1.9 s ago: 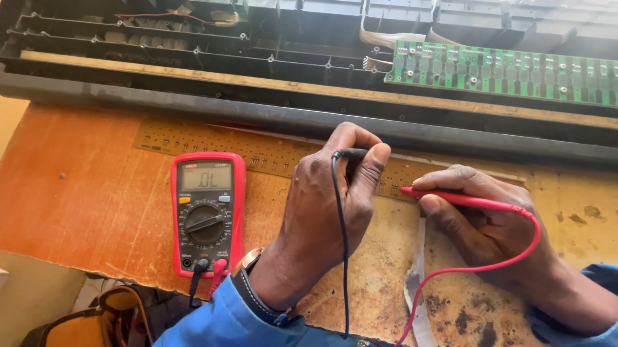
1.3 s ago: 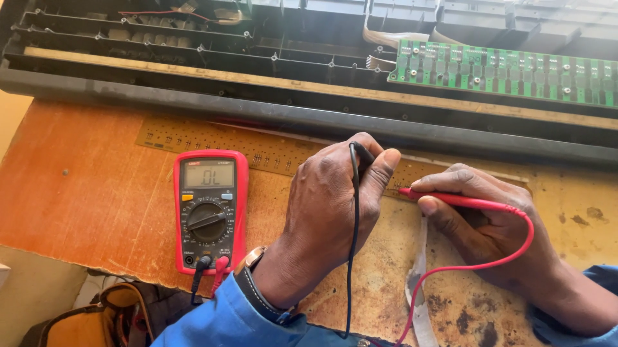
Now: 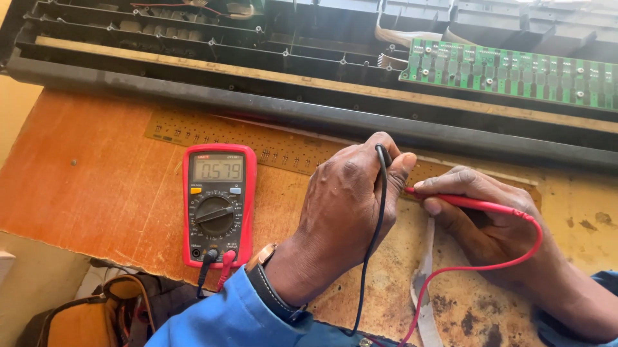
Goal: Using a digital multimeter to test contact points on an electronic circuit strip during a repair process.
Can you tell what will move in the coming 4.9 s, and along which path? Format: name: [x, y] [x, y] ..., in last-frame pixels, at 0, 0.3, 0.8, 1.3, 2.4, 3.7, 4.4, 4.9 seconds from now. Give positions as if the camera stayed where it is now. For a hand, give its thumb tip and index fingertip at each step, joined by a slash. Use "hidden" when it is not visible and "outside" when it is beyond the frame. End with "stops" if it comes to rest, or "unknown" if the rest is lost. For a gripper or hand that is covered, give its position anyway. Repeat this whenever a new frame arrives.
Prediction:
black multimeter probe: [384, 158] [380, 157] [375, 153] [374, 154] [378, 155] [376, 153] [345, 137] [366, 148]
left hand: [408, 159]/[389, 173] [406, 158]/[388, 173] [402, 155]/[384, 172] [402, 156]/[383, 171] [403, 157]/[384, 171] [399, 154]/[381, 170] [379, 129]/[362, 164] [397, 147]/[380, 171]
right hand: [430, 207]/[417, 192] [426, 208]/[417, 193] [430, 207]/[416, 190] [428, 209]/[416, 190] [426, 208]/[413, 190] [423, 209]/[406, 192] [430, 210]/[407, 185] [444, 205]/[431, 184]

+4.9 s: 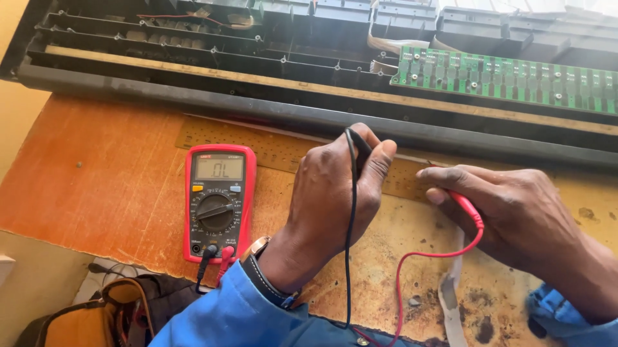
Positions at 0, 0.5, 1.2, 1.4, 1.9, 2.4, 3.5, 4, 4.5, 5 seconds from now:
black multimeter probe: [360, 145] [375, 158] stops
red multimeter probe: [458, 198] [474, 205] [466, 207] [465, 206] [465, 206] [464, 206] [464, 208] stops
left hand: [389, 144]/[374, 166] [403, 158]/[391, 172] [405, 161]/[395, 174] [405, 161]/[395, 174] [404, 162]/[394, 173] stops
right hand: [435, 199]/[423, 180] [444, 200]/[430, 187] [433, 203]/[420, 190] [433, 203]/[419, 191] [432, 203]/[420, 191] [430, 203]/[420, 192] [428, 205]/[425, 192] [426, 204]/[423, 192] stops

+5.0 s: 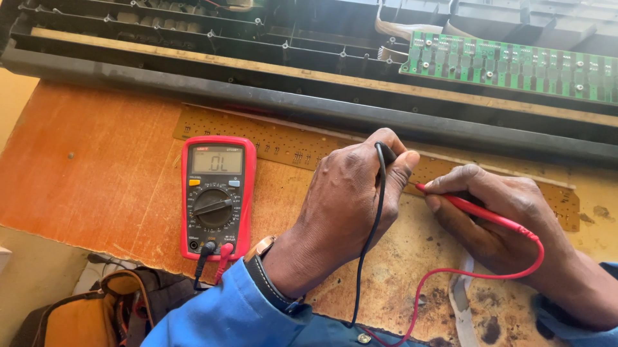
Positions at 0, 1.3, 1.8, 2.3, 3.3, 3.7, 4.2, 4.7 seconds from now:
black multimeter probe: [386, 155] [378, 152] [380, 152] [383, 152] [383, 150] [367, 142] stops
left hand: [413, 156]/[398, 171] [405, 151]/[391, 165] [407, 152]/[393, 170] [407, 153]/[391, 168] [407, 152]/[390, 165] [394, 140]/[385, 163] stops

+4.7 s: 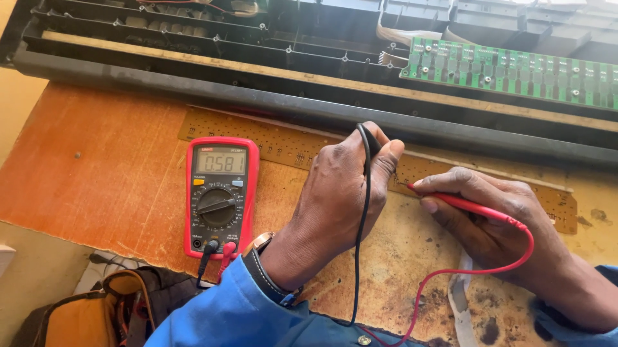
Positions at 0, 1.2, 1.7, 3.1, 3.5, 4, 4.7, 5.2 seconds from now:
red multimeter probe: [464, 204] [461, 204] [460, 204] [452, 207] [451, 207] [462, 205] [466, 210] [462, 206]
right hand: [429, 207]/[418, 189] [425, 206]/[415, 188] [425, 207]/[414, 187] [422, 213]/[406, 189] [422, 213]/[404, 191] [431, 210]/[416, 191] stops

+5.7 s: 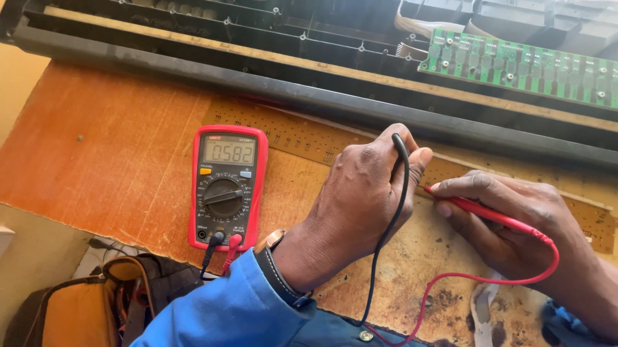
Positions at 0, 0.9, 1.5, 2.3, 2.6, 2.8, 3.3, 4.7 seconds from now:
left hand: [426, 154]/[408, 163] [420, 149]/[407, 164] [422, 151]/[407, 164] [423, 152]/[407, 163] [423, 149]/[407, 162] [420, 148]/[404, 161] [419, 150]/[405, 163] [436, 166]/[420, 171]

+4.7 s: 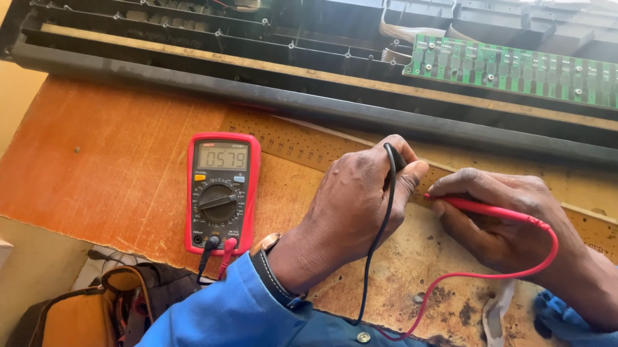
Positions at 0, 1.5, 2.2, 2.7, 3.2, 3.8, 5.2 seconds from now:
black multimeter probe: [395, 159] [398, 155] [403, 156] [393, 151] [397, 151] [400, 151] [389, 145]
red multimeter probe: [481, 208] [474, 212] [475, 209] [474, 209] [472, 209] [470, 205] [462, 210]
left hand: [423, 165]/[407, 171] [420, 164]/[408, 176] [420, 164]/[401, 180] [418, 159]/[401, 174] [418, 163]/[400, 177] [418, 163]/[399, 179] [407, 155]/[387, 171]
right hand: [437, 208]/[434, 196] [431, 211]/[420, 192] [432, 209]/[417, 192] [430, 209]/[423, 190] [429, 209]/[419, 190] stops

